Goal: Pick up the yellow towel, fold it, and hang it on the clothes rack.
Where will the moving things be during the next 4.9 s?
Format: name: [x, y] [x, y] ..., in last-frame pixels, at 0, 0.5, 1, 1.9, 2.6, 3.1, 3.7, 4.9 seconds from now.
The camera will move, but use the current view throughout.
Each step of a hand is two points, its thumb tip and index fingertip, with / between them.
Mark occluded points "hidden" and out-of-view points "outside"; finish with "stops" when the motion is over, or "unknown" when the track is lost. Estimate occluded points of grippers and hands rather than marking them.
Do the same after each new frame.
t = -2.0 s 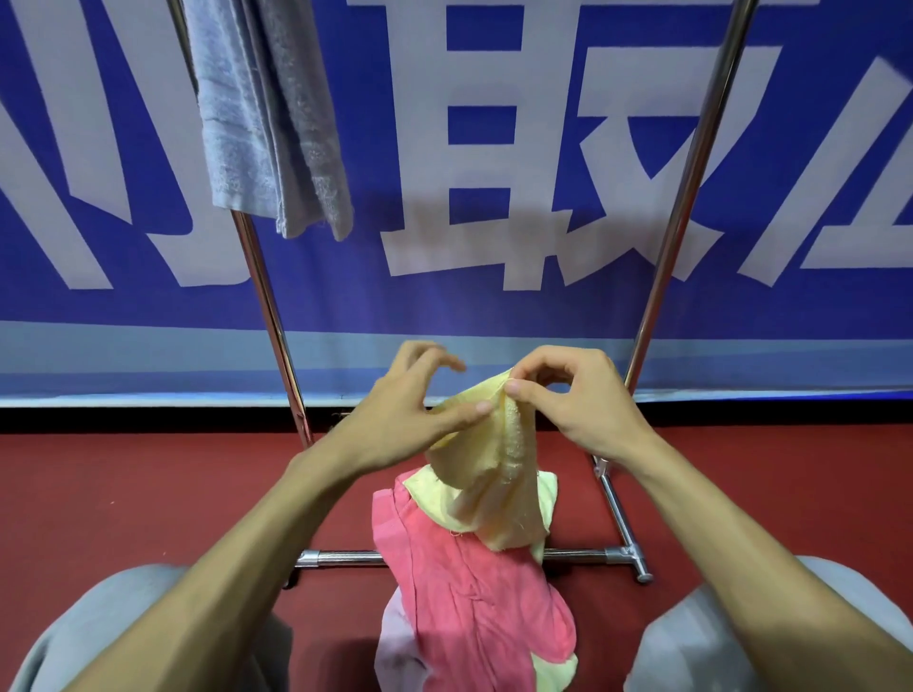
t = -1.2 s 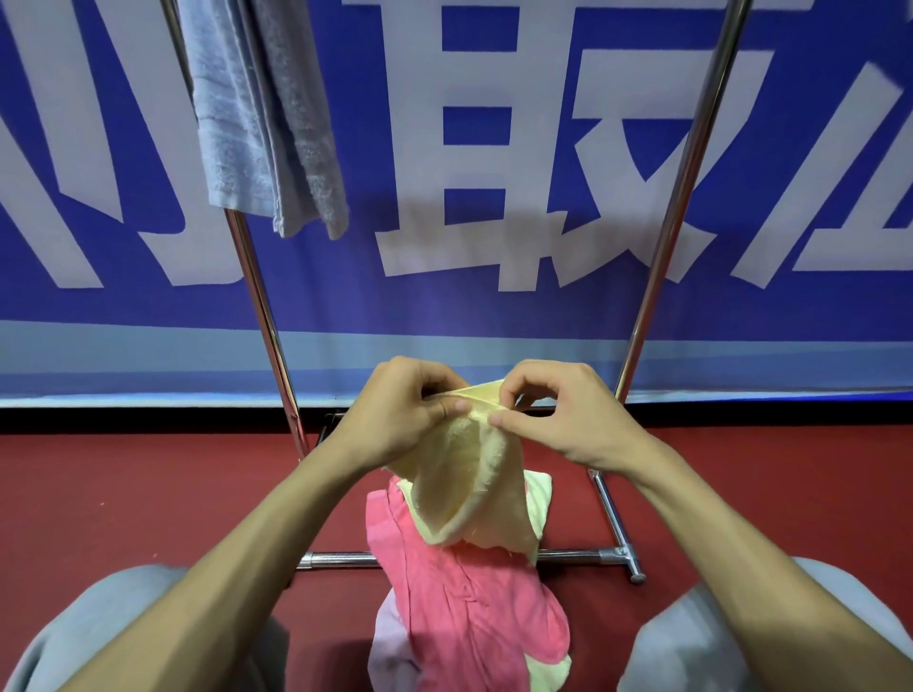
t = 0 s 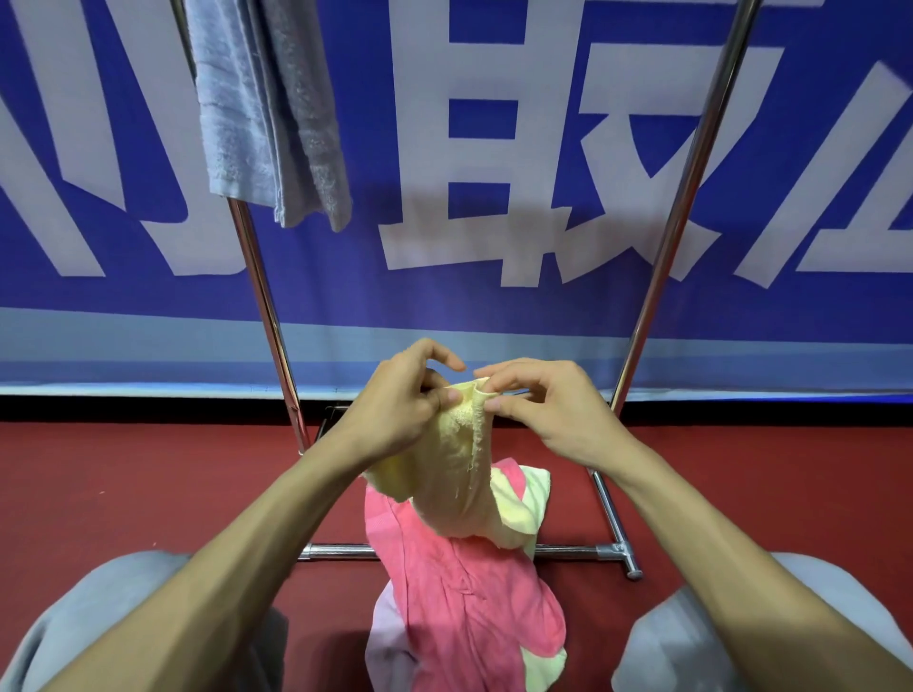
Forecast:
yellow towel: [454, 464] [468, 468] [487, 448] [476, 444] [473, 395] [483, 295] [472, 177] [466, 480]
left hand: [458, 389]/[463, 369] [475, 413]/[475, 377] [425, 388]/[438, 396] [426, 364]/[412, 366] [399, 287]/[405, 291] outside outside [404, 365]/[404, 380]
right hand: [482, 403]/[479, 397] [497, 401]/[503, 376] [544, 365]/[548, 347] [555, 357]/[553, 341] [567, 286]/[553, 283] outside outside [545, 361]/[538, 358]

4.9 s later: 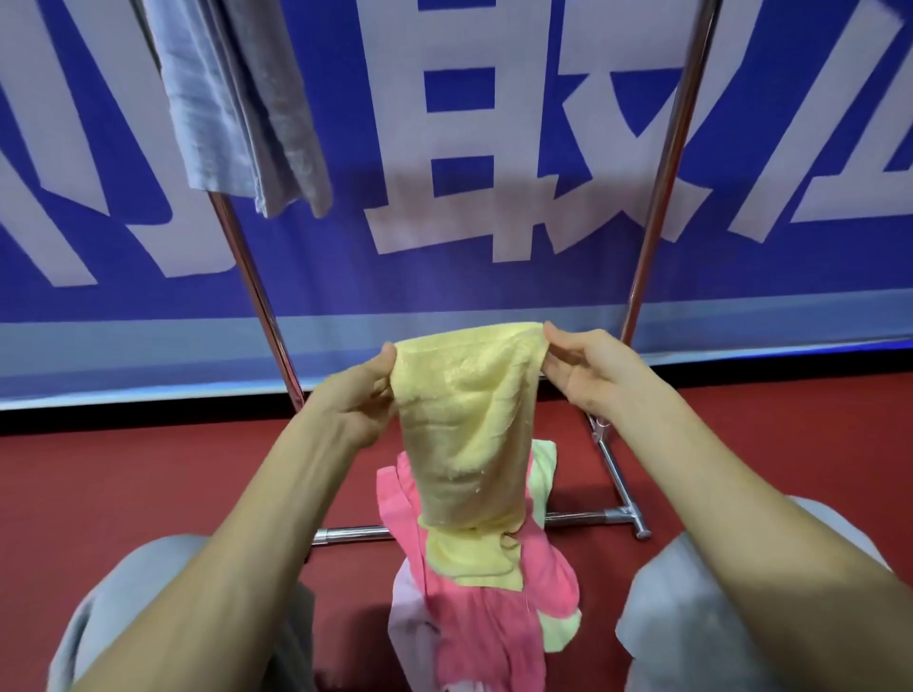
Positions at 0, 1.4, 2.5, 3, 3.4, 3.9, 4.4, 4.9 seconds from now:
yellow towel: [468, 454] [480, 481] [471, 471] [471, 346] [490, 138] [488, 153] [471, 317] [473, 452]
left hand: [399, 347]/[399, 361] [453, 371]/[462, 344] [467, 350]/[462, 346] [425, 82]/[417, 107] outside outside outside/[417, 14] [406, 301]/[413, 315]
right hand: [538, 331]/[531, 329] [498, 361]/[495, 358] [502, 357]/[501, 341] [511, 42]/[511, 30] outside outside [511, 114]/[488, 174] [481, 350]/[480, 345]

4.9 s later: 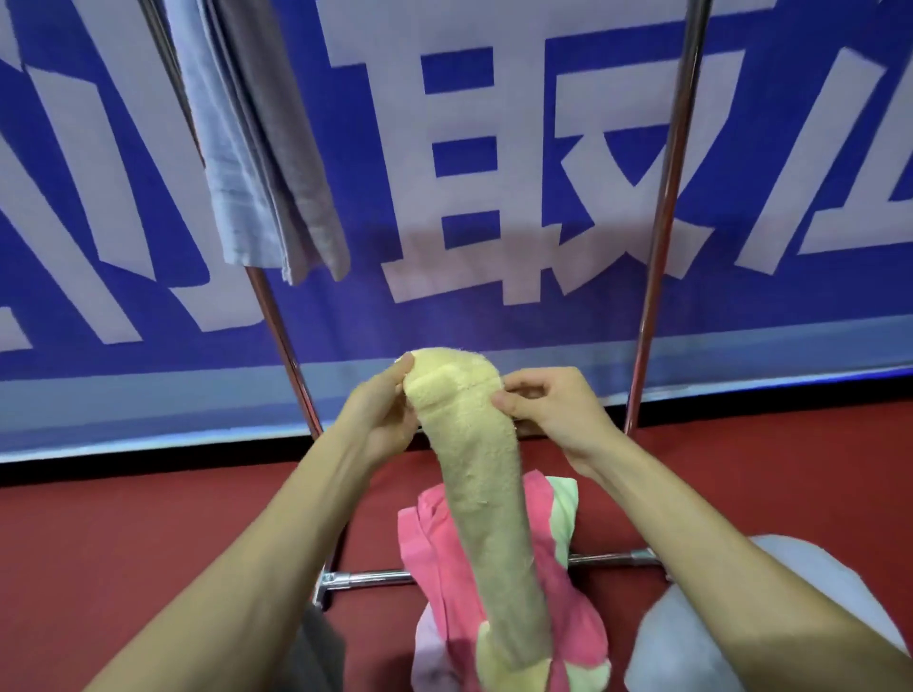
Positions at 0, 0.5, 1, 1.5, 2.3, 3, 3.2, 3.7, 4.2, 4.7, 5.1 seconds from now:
yellow towel: [485, 499] [508, 511] [513, 517] [485, 509] [538, 506] [446, 527] [462, 519] [531, 492] [456, 508] [476, 482] [506, 500]
left hand: [418, 355]/[426, 366] [486, 436]/[486, 465] [481, 395]/[493, 414] [422, 382]/[421, 399] [502, 420]/[503, 418] [420, 398]/[425, 406] [424, 395]/[433, 410] [496, 433]/[502, 453] [446, 391]/[460, 399] [442, 412]/[446, 416] [472, 423]/[472, 446]
right hand: [489, 401]/[487, 396] [528, 376]/[525, 372] [542, 381]/[520, 411] [503, 427]/[488, 433] [544, 393]/[533, 385] [470, 449]/[454, 447] [481, 440]/[475, 434] [527, 406]/[516, 404] [534, 376]/[488, 424] [491, 429]/[482, 416] [506, 420]/[500, 411]

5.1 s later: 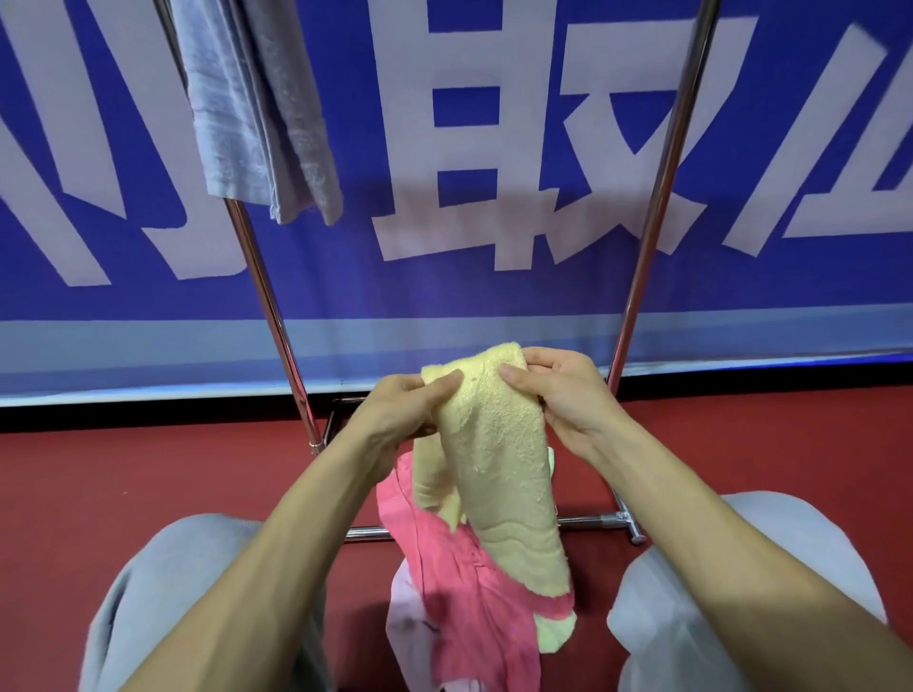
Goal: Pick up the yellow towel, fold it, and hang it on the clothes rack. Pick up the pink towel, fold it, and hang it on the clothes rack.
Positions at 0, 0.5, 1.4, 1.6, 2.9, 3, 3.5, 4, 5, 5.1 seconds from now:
yellow towel: [495, 449] [480, 424] [450, 181] [442, 75] [344, 35] [331, 39] outside [321, 110] stops
pink towel: [468, 592] [468, 592] [468, 592] [468, 592] [468, 592] [468, 592] [468, 592] [468, 592] [475, 564] [473, 555]
left hand: [465, 373]/[464, 396] [487, 321]/[491, 341] [423, 9]/[453, 29] outside outside outside outside [472, 203]/[489, 218] [465, 481]/[477, 481] [467, 485]/[478, 485]
right hand: [499, 371]/[493, 364] [556, 285]/[557, 334] outside outside outside outside outside [522, 181]/[511, 183] [517, 529]/[526, 529] [507, 518]/[518, 521]

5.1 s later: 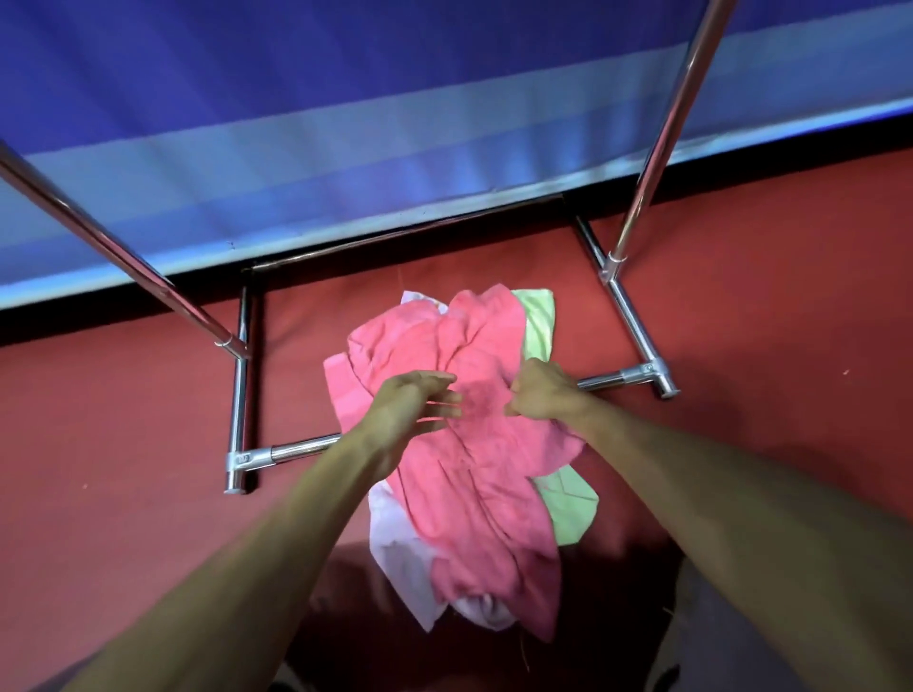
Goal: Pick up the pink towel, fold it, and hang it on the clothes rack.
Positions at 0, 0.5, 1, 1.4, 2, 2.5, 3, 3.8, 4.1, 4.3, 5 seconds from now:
pink towel: [465, 445] [360, 493] hidden hidden hidden hidden hidden hidden hidden hidden hidden
left hand: [442, 386]/[460, 381] [390, 241]/[385, 217] outside outside/[53, 16] [375, 283]/[390, 136] outside/[228, 14] outside [425, 237]/[396, 132] unknown
right hand: [505, 407]/[521, 409] [372, 185]/[375, 172] outside/[241, 57] [354, 213]/[380, 200] [364, 116]/[373, 136] [420, 300]/[398, 224] [464, 162]/[432, 132] [452, 91]/[412, 86] outside/[411, 101] [389, 12]/[434, 65] [408, 331]/[429, 331]

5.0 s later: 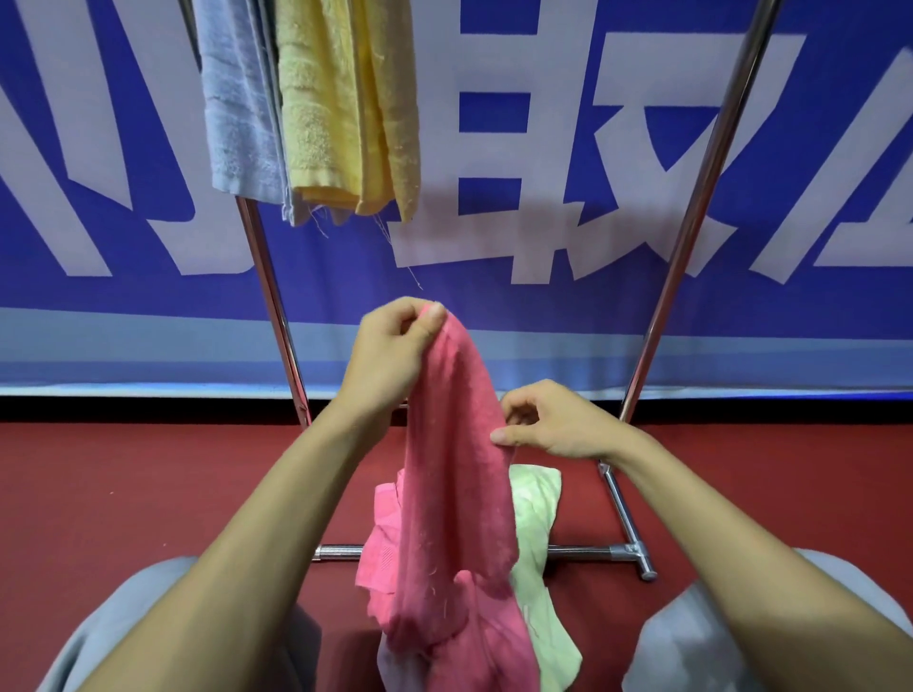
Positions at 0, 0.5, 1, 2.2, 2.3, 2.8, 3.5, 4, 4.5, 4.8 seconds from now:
pink towel: [454, 492] [401, 459] [416, 460] [478, 492] [472, 490] [430, 475] [454, 455] [458, 405] [472, 225] [551, 150]
left hand: [439, 303]/[451, 321] [305, 294]/[317, 299] [364, 314]/[361, 310] [483, 371]/[488, 365] [466, 363]/[478, 361] [403, 329]/[424, 323] [399, 326]/[400, 315] [362, 231]/[373, 235] outside outside
right hand: [488, 440]/[497, 441] [494, 471]/[506, 465] [494, 407]/[481, 403] [481, 373]/[487, 371] [476, 378]/[483, 361] [458, 412]/[485, 415] [533, 353]/[539, 341] [539, 233]/[551, 217] outside outside

